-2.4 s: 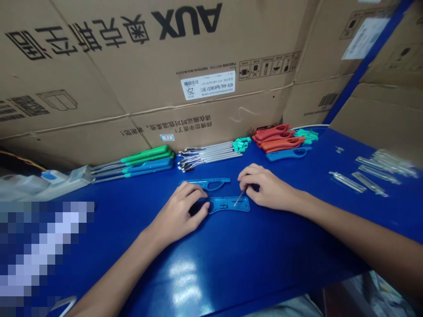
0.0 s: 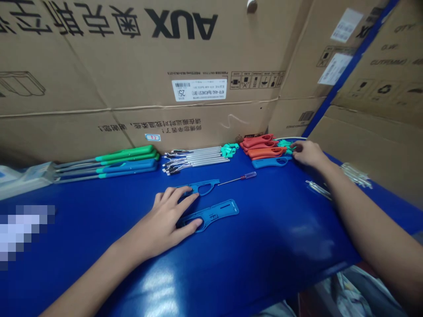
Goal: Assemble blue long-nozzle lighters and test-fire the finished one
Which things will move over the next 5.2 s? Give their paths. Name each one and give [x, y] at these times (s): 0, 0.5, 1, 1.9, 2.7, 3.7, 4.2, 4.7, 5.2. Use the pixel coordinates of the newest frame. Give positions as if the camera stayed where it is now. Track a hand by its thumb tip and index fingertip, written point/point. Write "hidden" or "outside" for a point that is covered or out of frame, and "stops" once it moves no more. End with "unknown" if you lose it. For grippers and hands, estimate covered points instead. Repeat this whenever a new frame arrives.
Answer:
left hand: [199, 220]/[201, 196] [198, 219]/[200, 195] [197, 217]/[198, 195] [195, 216]/[198, 215] [197, 223]/[200, 223] [196, 217]/[201, 216] [192, 216]/[195, 218] stops

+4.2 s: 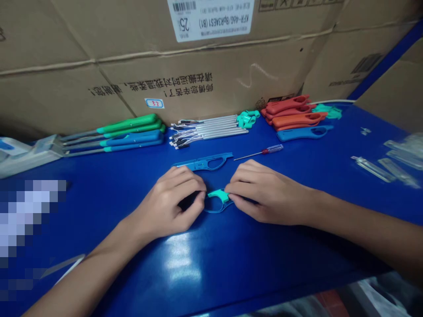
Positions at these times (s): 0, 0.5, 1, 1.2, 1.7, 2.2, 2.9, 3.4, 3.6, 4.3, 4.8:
mint green plastic trigger: [219, 195] [218, 196] [218, 197] [218, 197] [217, 196] [219, 195] [220, 195] [219, 198] [217, 199] [214, 201] [213, 205]
left hand: [203, 195]/[207, 197] [203, 196]/[206, 197] [205, 197]/[208, 199] [205, 197]/[209, 198] [206, 197]/[209, 200] [207, 197]/[210, 199] [208, 196]/[211, 198] [208, 197]/[211, 200] [207, 197]/[210, 200] [212, 203]/[206, 197] [215, 207]/[215, 202]
right hand: [231, 196]/[227, 199] [229, 199]/[227, 200] [230, 198]/[226, 201] [231, 199]/[225, 201] [232, 199]/[222, 201] [232, 196]/[224, 198] [234, 204]/[226, 200] [231, 205]/[222, 201] [228, 207]/[222, 203] [230, 209]/[221, 205] [228, 211]/[221, 200]

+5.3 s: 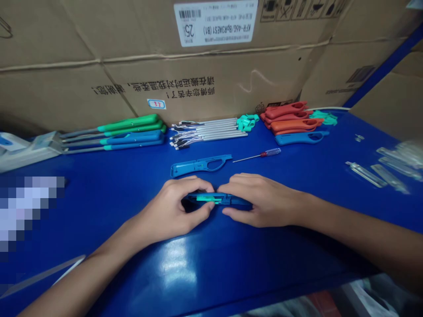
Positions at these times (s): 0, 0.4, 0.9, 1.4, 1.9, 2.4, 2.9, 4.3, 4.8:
right hand: [226, 212]/[217, 199] [225, 211]/[219, 202] [223, 214]/[222, 204] [224, 214]/[222, 206] [223, 215]/[222, 206] [223, 214]/[222, 206] [223, 214]/[221, 205] [223, 212]/[221, 205] [224, 211]/[218, 201]

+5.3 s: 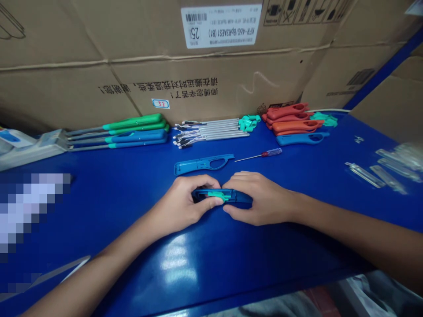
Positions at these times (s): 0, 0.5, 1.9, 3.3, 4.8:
blue lighter shell half: [223, 195] [222, 197] [224, 198] [227, 201] [233, 203]
right hand: [227, 207]/[224, 202] [226, 208]/[221, 200] [227, 207]/[224, 202] [235, 174]/[232, 164] [251, 141]/[243, 141]

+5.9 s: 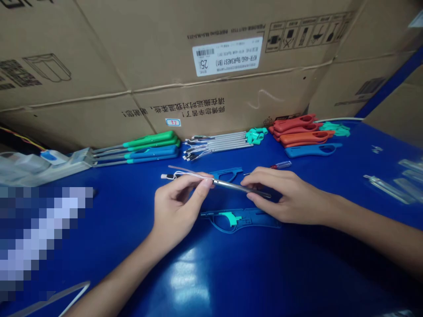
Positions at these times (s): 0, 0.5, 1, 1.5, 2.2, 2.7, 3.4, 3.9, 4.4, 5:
metal nozzle tube: [239, 188] [238, 189] [236, 187] [237, 189] [238, 189] [240, 185] [254, 174] [266, 156] [254, 179] [253, 181]
igniter wire and hose assembly: [188, 174] [187, 174] [184, 172] [187, 173] [179, 166] [181, 161] [178, 157] [191, 163] [207, 174] [207, 175]
left hand: [214, 181]/[213, 184] [213, 181]/[211, 183] [209, 177]/[207, 181] [215, 183]/[209, 179] [200, 172]/[201, 173] [184, 162]/[183, 163] [170, 153]/[167, 157] [179, 157]/[175, 159] [201, 166]/[196, 166] [197, 168]/[196, 164]
right hand: [251, 194]/[242, 191] [251, 194]/[241, 191] [250, 195]/[240, 190] [251, 196]/[240, 191] [250, 196]/[239, 191] [253, 192]/[241, 187] [258, 178]/[250, 175] [269, 172]/[265, 174] [251, 205]/[246, 202] [252, 207]/[247, 202]

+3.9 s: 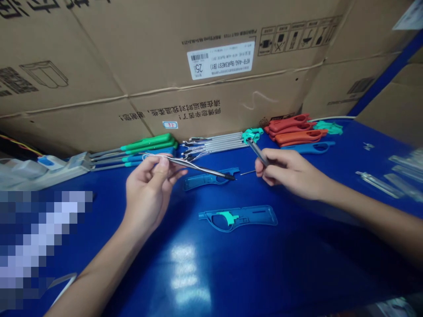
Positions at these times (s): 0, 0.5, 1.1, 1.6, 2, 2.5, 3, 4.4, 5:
metal nozzle tube: [260, 156] [249, 179] [248, 181] [251, 180] [248, 182] [247, 183] [248, 180] [254, 178] [255, 178]
igniter wire and hose assembly: [188, 165] [203, 175] [203, 176] [204, 177] [205, 175] [204, 175] stops
left hand: [176, 159]/[173, 161] [197, 167]/[193, 168] [193, 169]/[193, 166] [195, 170]/[194, 164] [197, 172]/[194, 164] [202, 174]/[195, 165] [199, 173]/[194, 161] [197, 171]/[195, 170] [200, 177]/[200, 165]
right hand: [264, 172]/[261, 174] [247, 204]/[243, 201] [248, 206]/[244, 201] [246, 208]/[247, 201] [248, 204]/[244, 200] [246, 204]/[239, 199] [245, 202]/[238, 196] [242, 184]/[245, 191] [241, 185]/[244, 189]

